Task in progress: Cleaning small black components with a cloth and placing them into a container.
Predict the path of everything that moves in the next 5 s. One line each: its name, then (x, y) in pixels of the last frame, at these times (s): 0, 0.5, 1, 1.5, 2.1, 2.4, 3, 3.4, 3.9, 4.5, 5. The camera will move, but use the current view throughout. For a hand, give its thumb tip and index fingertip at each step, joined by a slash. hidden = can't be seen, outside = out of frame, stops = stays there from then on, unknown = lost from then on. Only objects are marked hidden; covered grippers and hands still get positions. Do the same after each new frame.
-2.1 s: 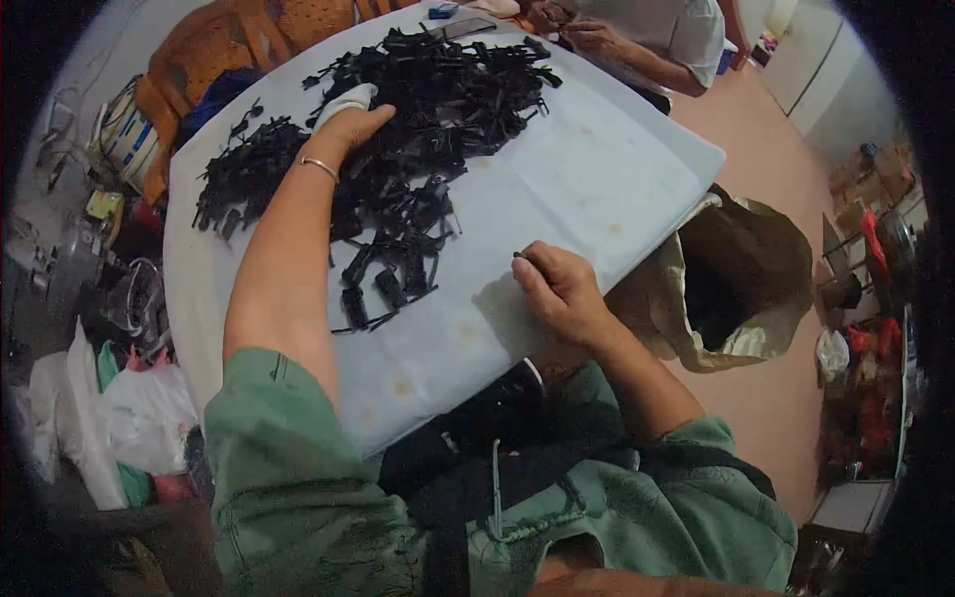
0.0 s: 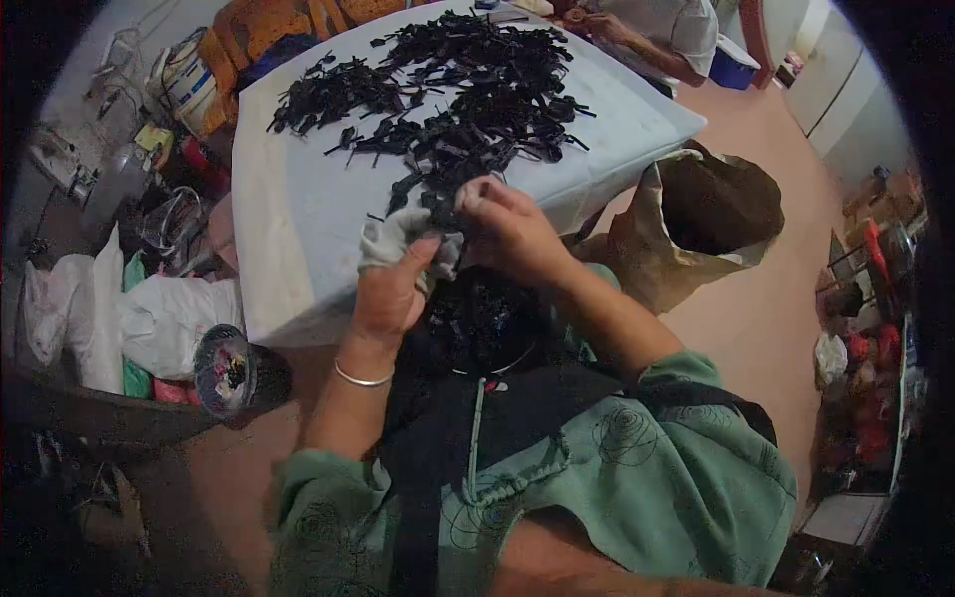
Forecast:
white cloth: (394, 239) (380, 280) (408, 296) (417, 305) (417, 316) (394, 294) (414, 294) (417, 298) (368, 295) (382, 282) (390, 289)
small black plastic component: (442, 213) (427, 257) (455, 271) hidden hidden hidden hidden hidden hidden hidden hidden
small black plastic component: hidden (398, 209) (398, 209) (398, 209) (398, 209) (398, 209) (398, 209) (398, 209) (397, 211) (427, 257) (429, 272)
left hand: (433, 233)/(440, 214) (437, 276)/(433, 267) (457, 292)/(459, 277) (455, 293)/(450, 270) (450, 298)/(444, 276) (430, 282)/(430, 269) (446, 295)/(450, 271) (447, 297)/(443, 267) (406, 275)/(402, 261) (426, 277)/(426, 258) (438, 279)/(433, 261)
right hand: (465, 195)/(459, 205) (468, 270)/(463, 255) (465, 264)/(480, 267) (451, 281)/(454, 294) (448, 284)/(455, 307) (465, 305)/(463, 297) (457, 289)/(470, 300) (446, 282)/(456, 299) (429, 237)/(431, 227) (427, 247)/(446, 249) (442, 267)/(454, 278)

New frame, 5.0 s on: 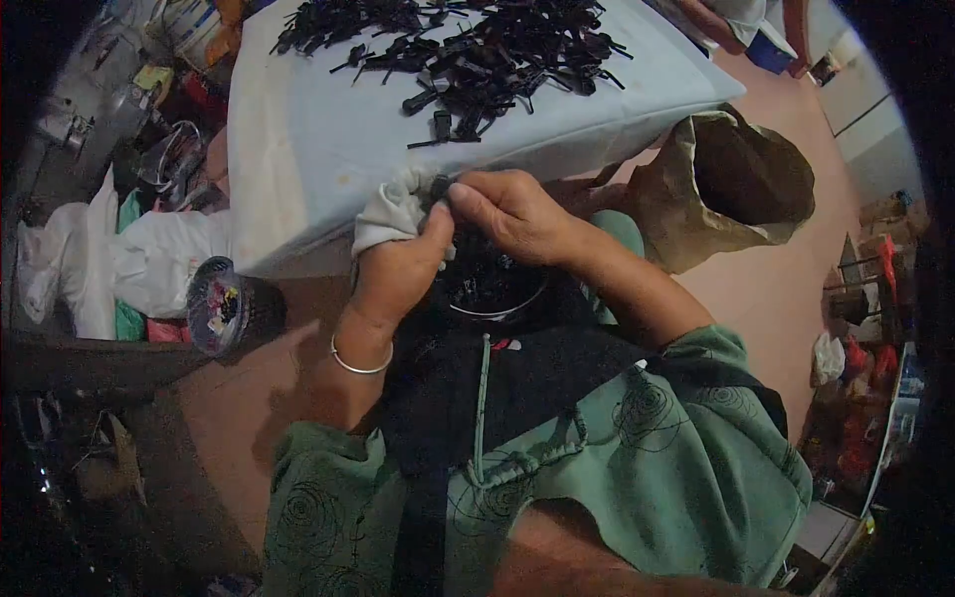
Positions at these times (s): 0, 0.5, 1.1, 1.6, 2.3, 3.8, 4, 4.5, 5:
white cloth: (391, 213) (399, 213) (400, 207) (414, 207) (420, 212) (401, 204) (409, 214) (393, 208) (391, 214)
small black plastic component: (442, 127) (442, 127) (442, 127) (442, 127) (436, 127) (457, 179) (456, 185) (443, 180) (440, 190)
left hand: (447, 204)/(442, 185) (446, 208)/(439, 191) (437, 201)/(441, 179) (447, 214)/(455, 187) (461, 206)/(462, 180) (457, 201)/(455, 176) (450, 201)/(446, 175) (435, 212)/(427, 185) (430, 211)/(423, 183)
right hand: (453, 190)/(465, 205) (451, 194)/(460, 212) (477, 214)/(476, 203) (466, 204)/(480, 215) (472, 150)/(477, 137) (463, 189)/(476, 204) (461, 192)/(468, 213) (452, 192)/(463, 183) (444, 195)/(454, 209)

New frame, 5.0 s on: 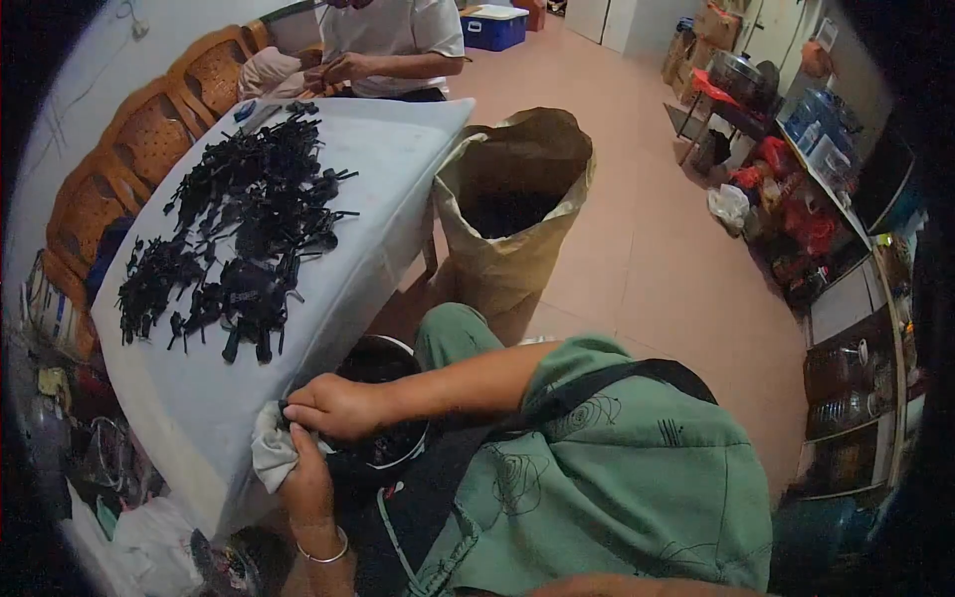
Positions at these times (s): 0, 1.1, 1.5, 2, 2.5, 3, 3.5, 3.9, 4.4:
white cloth: (270, 446) (286, 437) (297, 435) (280, 436) (238, 419) (280, 447) (291, 443) (275, 431) (272, 451)
small black plastic component: (264, 349) (264, 349) (264, 349) (229, 336) (220, 368) (277, 457) (304, 451) (318, 444) (308, 441)
left hand: (293, 426)/(275, 408) (309, 432)/(300, 409) (318, 421)/(301, 399) (299, 422)/(288, 405) (236, 407)/(248, 401) (244, 435)/(276, 419) (279, 424)/(300, 409) (296, 424)/(297, 402) (288, 426)/(285, 412)
right hand: (287, 415)/(305, 416) (313, 426)/(328, 421) (304, 399)/(317, 395) (257, 358)/(257, 348) (255, 384)/(249, 374) (262, 391)/(269, 393) (290, 409)/(289, 393) (305, 435)/(301, 415) (258, 394)/(267, 381)

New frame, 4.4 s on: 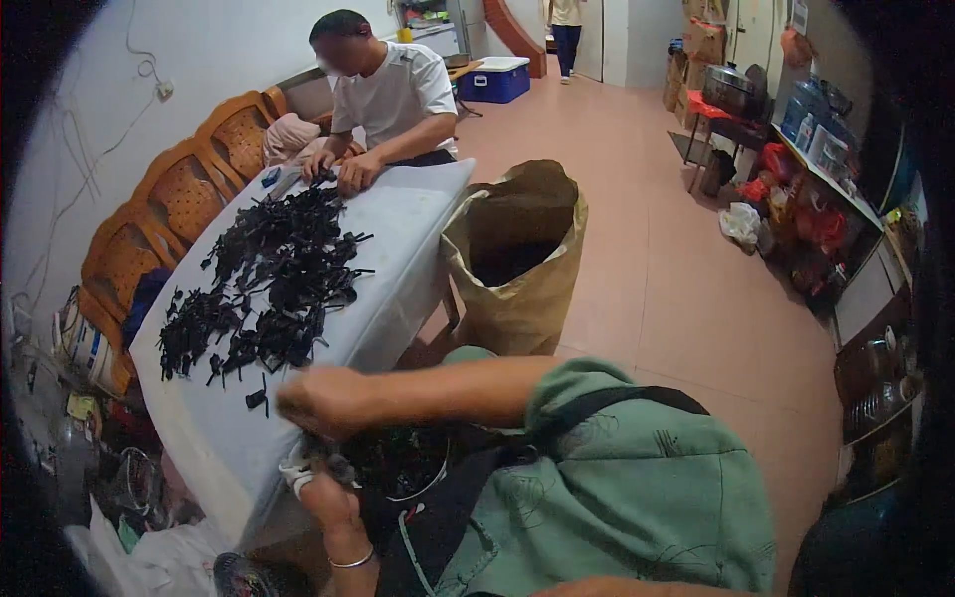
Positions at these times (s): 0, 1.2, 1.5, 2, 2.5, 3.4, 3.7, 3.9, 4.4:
white cloth: (301, 472) (322, 455) (325, 456) (330, 467) (328, 467) (311, 461) (326, 458) (325, 462) (330, 454)
small black plastic component: hidden hidden hidden (356, 435) (347, 433) (318, 435) (343, 437) (340, 442) hidden
left hand: (317, 450)/(316, 439) (355, 453)/(340, 433) (355, 454)/(351, 437) (366, 455)/(347, 436) (353, 443)/(336, 429) (330, 441)/(321, 426) (348, 448)/(343, 422) (343, 450)/(335, 426) (349, 441)/(336, 426)
right hand: (291, 416)/(299, 406) (354, 481)/(344, 464) (375, 499)/(367, 486) (359, 441)/(372, 429) (355, 439)/(368, 444) (376, 444)/(375, 439) (355, 443)/(361, 432) (347, 435)/(366, 430) (345, 437)/(360, 439)

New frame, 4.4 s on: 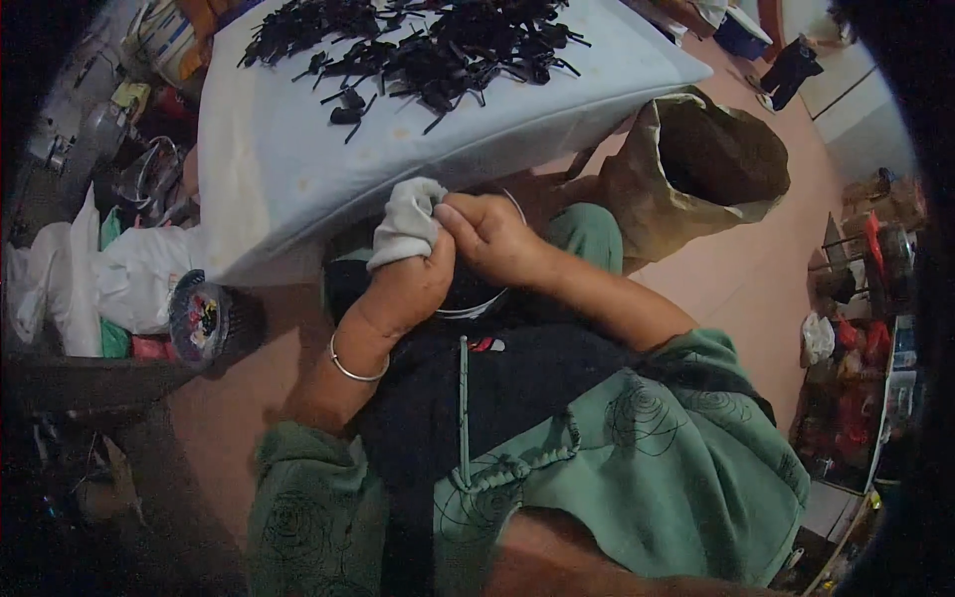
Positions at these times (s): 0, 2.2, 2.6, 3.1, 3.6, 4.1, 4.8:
white cloth: (406, 224) (385, 209) (391, 207) (386, 198) (403, 202) (396, 211) (399, 201)
small black plastic component: (437, 100) (420, 185) (426, 183) (420, 174) (430, 187) hidden hidden
small black plastic component: hidden hidden hidden hidden hidden (464, 79) (410, 159)
left hand: (438, 222)/(438, 196) (429, 199)/(421, 176) (433, 194)/(424, 172) (421, 188)/(424, 172) (434, 199)/(436, 174) (437, 204)/(435, 172) (394, 155)/(412, 154)
right hand: (437, 214)/(447, 226) (430, 182)/(443, 194) (432, 177)/(440, 196) (448, 185)/(459, 180) (437, 188)/(453, 199) (455, 83)/(480, 76) (438, 164)/(422, 141)

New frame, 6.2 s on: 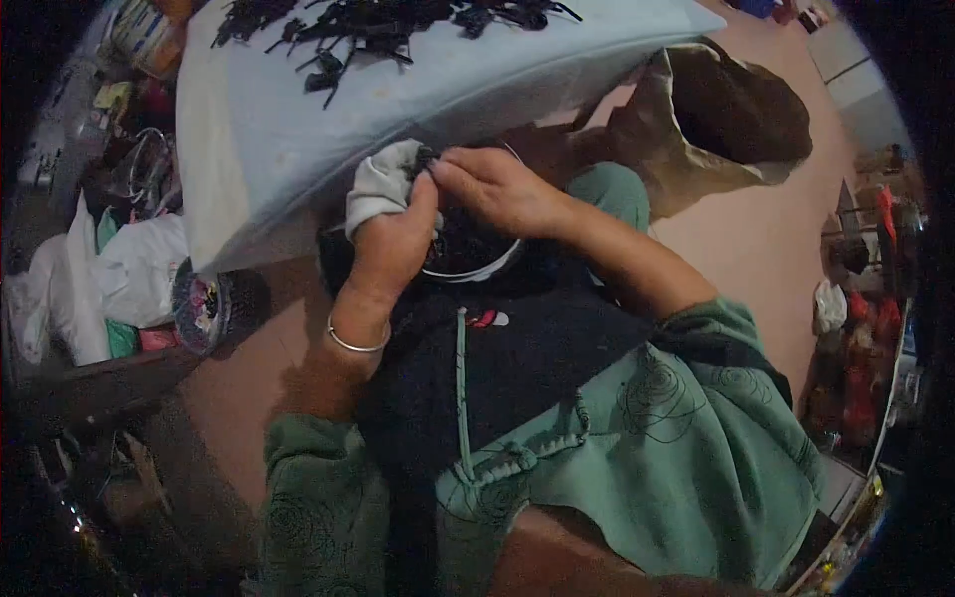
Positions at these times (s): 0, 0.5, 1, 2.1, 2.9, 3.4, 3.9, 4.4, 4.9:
white cloth: (380, 185) (386, 181) (402, 178) (408, 180) (378, 215) (399, 195) (327, 247) (352, 235) (337, 201)
small black plastic component: hidden hidden hidden hidden hidden (442, 181) (357, 228) (386, 220) (389, 180)
left hand: (423, 173)/(419, 154) (429, 175)/(416, 151) (436, 179)/(446, 153) (442, 181)/(442, 160) (405, 209)/(405, 196) (439, 191)/(432, 171) (355, 232)/(348, 225) (385, 224)/(382, 213) (371, 180)/(362, 166)
right hand: (431, 168)/(438, 191) (436, 164)/(440, 187) (448, 168)/(453, 165) (433, 173)/(432, 181) (508, 210)/(509, 210) (446, 193)/(455, 194) (424, 242)/(416, 228) (459, 179)/(454, 170) (395, 226)/(402, 199)

